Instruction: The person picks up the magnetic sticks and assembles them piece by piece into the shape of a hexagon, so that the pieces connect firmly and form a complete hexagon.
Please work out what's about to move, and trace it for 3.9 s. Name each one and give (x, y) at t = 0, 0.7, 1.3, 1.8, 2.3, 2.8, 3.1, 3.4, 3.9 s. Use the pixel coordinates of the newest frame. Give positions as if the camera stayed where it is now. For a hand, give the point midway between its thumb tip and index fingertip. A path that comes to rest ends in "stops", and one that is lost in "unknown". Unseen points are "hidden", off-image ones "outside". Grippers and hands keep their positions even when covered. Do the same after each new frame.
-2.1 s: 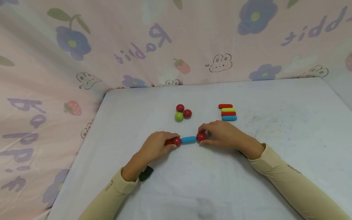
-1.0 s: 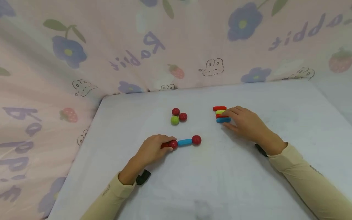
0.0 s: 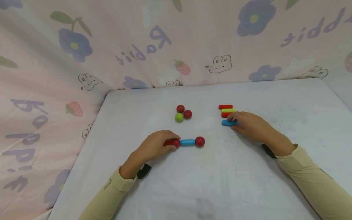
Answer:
blue magnetic stick: (229, 123) (228, 125) (225, 127) (223, 128) (218, 134) (214, 138) stops
right hand: (233, 126) (231, 127) (228, 130) (227, 131) (221, 137) (217, 142) stops

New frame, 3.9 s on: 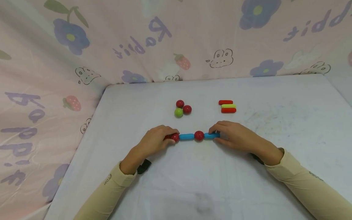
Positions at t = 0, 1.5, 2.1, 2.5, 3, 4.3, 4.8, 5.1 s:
chain of magnetic balls and sticks: (186, 137) (181, 142) (179, 141) (180, 142) (180, 141) (178, 139) stops
blue magnetic stick: (212, 136) (204, 143) (203, 143) (203, 144) (203, 143) (201, 139) stops
red magnetic ball: (188, 109) (188, 109) (188, 109) (188, 109) (188, 111) (192, 116) (200, 119) (204, 121)
right hand: (215, 139) (211, 125) (201, 116) (192, 110) (190, 112) (194, 118) (202, 121) (206, 123)

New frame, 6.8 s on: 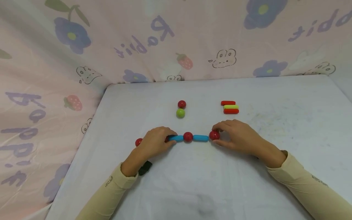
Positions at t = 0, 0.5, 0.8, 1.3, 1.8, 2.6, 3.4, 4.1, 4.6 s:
chain of magnetic balls and sticks: (178, 138) (178, 139) (178, 138) (178, 139) (179, 140) (179, 140) (189, 140) stops
left hand: (177, 141) (177, 141) (178, 141) (178, 142) (178, 142) (180, 142) (191, 141) stops
right hand: (216, 138) (216, 140) (216, 141) (215, 141) (216, 140) (215, 141) (215, 141) (236, 117) (235, 119)

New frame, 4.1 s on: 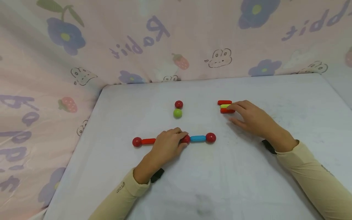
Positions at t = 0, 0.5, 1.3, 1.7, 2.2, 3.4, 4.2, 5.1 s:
chain of magnetic balls and sticks: (186, 139) (186, 139) (186, 139) (186, 139) (184, 138) (180, 136) stops
blue magnetic stick: (198, 139) (198, 139) (198, 139) (198, 139) (196, 138) (192, 135) stops
red magnetic ball: (211, 138) (211, 138) (211, 138) (211, 138) (208, 137) (204, 135) stops
red magnetic stick: (227, 111) (227, 112) (230, 118) (230, 119) (231, 118) (219, 132) stops
left hand: (189, 141) (189, 141) (189, 141) (189, 141) (187, 139) (183, 137) stops
right hand: (232, 116) (231, 118) (232, 121) (233, 122) (233, 121) (220, 135) stops

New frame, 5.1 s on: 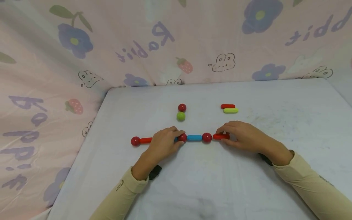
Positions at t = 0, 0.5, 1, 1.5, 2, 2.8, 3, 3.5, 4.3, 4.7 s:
chain of magnetic balls and sticks: (183, 138) (182, 138) (182, 138) (181, 138) (179, 138) (152, 141) stops
blue magnetic stick: (195, 138) (194, 138) (194, 138) (193, 138) (191, 139) (188, 140) stops
red magnetic ball: (207, 138) (207, 138) (207, 138) (205, 137) (203, 137) (201, 140) stops
red magnetic stick: (221, 137) (220, 137) (220, 137) (219, 136) (216, 137) (213, 140) stops
right hand: (222, 139) (221, 140) (221, 140) (222, 139) (222, 140) (219, 139) (217, 136) (207, 123) (192, 118) (187, 117)

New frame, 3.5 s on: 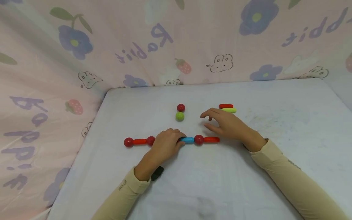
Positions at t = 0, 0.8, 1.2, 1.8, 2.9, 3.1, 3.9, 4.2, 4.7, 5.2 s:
green magnetic ball: (180, 116) (180, 116) (180, 116) (180, 118) (200, 119) (205, 118) (219, 117) (219, 119) (221, 121) (223, 125)
right hand: (205, 123) (191, 118) (186, 117) (181, 121) (201, 120) (206, 120) (222, 119) (222, 121) (223, 124) (224, 127)

